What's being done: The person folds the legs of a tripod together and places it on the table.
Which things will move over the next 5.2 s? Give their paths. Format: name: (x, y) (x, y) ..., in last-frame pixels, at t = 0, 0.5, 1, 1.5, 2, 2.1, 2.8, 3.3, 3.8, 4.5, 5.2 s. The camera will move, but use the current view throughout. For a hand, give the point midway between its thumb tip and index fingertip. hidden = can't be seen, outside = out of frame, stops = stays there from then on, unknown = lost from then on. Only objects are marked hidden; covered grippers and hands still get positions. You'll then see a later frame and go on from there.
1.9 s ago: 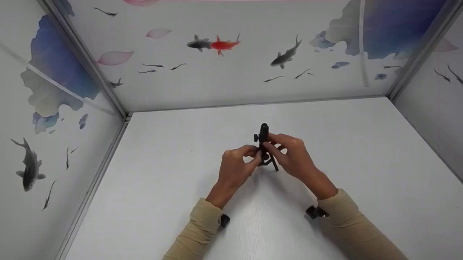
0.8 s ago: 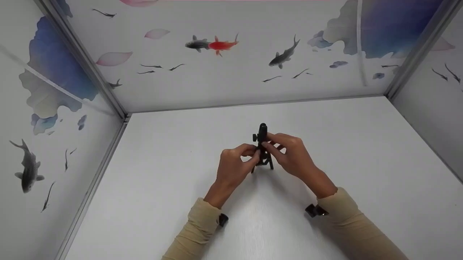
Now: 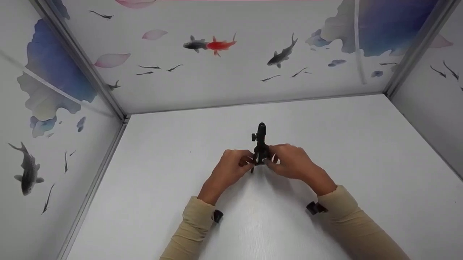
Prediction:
right hand: (269, 161) (267, 163) (267, 164) (267, 164) stops

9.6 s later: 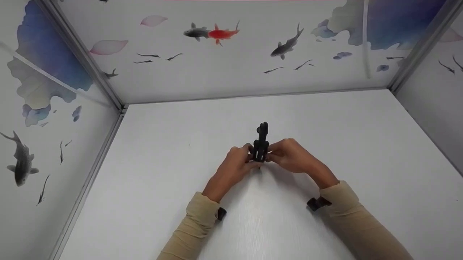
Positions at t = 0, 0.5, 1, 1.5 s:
left hand: (263, 160) (263, 159) (263, 139) (262, 135)
right hand: (267, 158) (266, 157) (262, 163) (262, 166)

